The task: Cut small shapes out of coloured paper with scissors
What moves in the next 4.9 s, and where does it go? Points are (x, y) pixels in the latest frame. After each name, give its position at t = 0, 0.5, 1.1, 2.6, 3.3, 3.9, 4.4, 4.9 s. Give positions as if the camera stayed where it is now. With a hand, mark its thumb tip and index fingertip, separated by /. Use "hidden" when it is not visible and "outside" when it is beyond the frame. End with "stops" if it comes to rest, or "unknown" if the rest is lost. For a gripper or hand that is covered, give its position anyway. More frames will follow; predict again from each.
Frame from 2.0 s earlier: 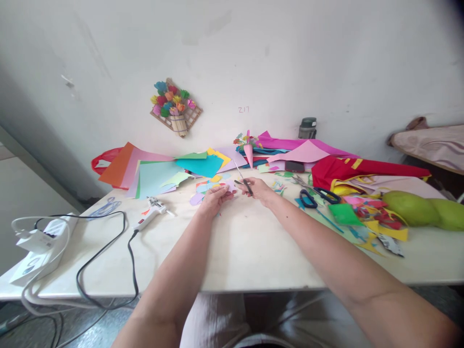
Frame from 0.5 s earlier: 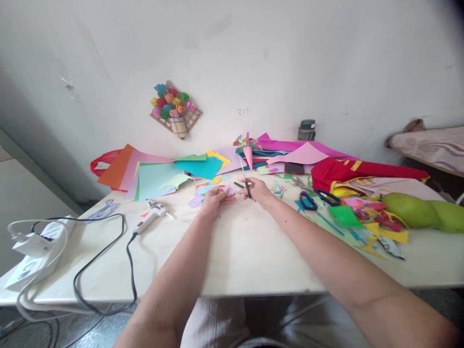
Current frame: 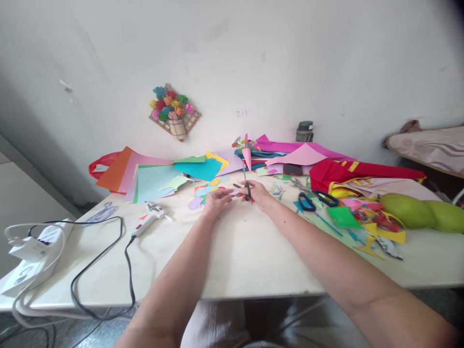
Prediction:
black-handled scissors: (246, 186) (246, 185) (244, 184) (241, 188) (242, 189) (240, 192) (239, 193) (235, 193)
left hand: (234, 195)/(233, 191) (231, 194)/(233, 190) (232, 193)/(229, 198) (228, 190)/(223, 190) stops
right hand: (237, 189)/(240, 183) (240, 192)/(240, 182) (238, 194)/(238, 183) (234, 192)/(239, 192) (238, 191)/(245, 197) (237, 198)/(244, 201) (237, 199)/(243, 202) (232, 195)/(237, 202)

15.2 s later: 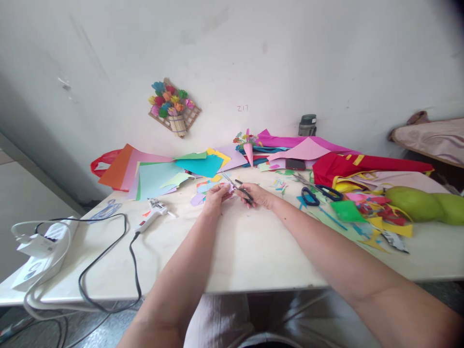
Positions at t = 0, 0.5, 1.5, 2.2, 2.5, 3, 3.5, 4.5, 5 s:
black-handled scissors: (239, 189) (238, 189) (238, 190) (239, 190) (239, 188) (237, 188) (236, 187) (242, 185) (247, 179)
right hand: (234, 191)/(238, 195) (234, 192)/(239, 195) (232, 193)/(237, 196) (238, 199)/(240, 194) (239, 198)/(240, 191) (236, 198)/(239, 191) (236, 197)/(238, 191) (234, 193)/(241, 187) (239, 186)/(243, 177)

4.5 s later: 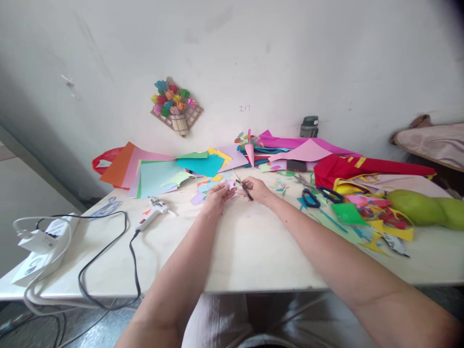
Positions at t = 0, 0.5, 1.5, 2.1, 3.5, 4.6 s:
left hand: (231, 185)/(229, 184) (238, 189)/(232, 191) (236, 187)/(234, 191) (237, 188)/(234, 190) (239, 191)/(234, 194) (233, 187)/(232, 189)
right hand: (235, 193)/(241, 187) (240, 186)/(244, 177) (241, 186)/(243, 178) (241, 185)/(245, 178) (243, 187)/(243, 178) (239, 188)/(238, 187)

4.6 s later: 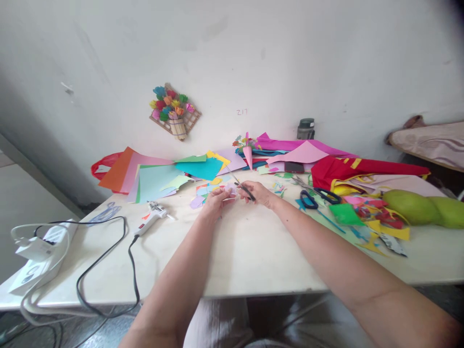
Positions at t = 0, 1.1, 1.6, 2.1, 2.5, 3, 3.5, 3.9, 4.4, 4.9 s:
small lilac paper piece: (231, 189) (231, 192) (234, 194) (233, 196) (239, 198) (236, 193) (233, 191) stops
left hand: (231, 190)/(230, 192) (231, 190)/(229, 192) (234, 193)/(231, 195) (234, 193)/(231, 192) (242, 199)/(238, 192) (237, 197)/(232, 196) (232, 192)/(228, 193) stops
right hand: (237, 191)/(236, 190) (235, 195)/(241, 198) (238, 198)/(242, 198) (240, 199)/(241, 193) (241, 196)/(240, 188) (241, 191)/(240, 182) (240, 188)/(244, 181) (239, 188)/(244, 184) (239, 193)/(243, 194) (237, 197)/(243, 200)

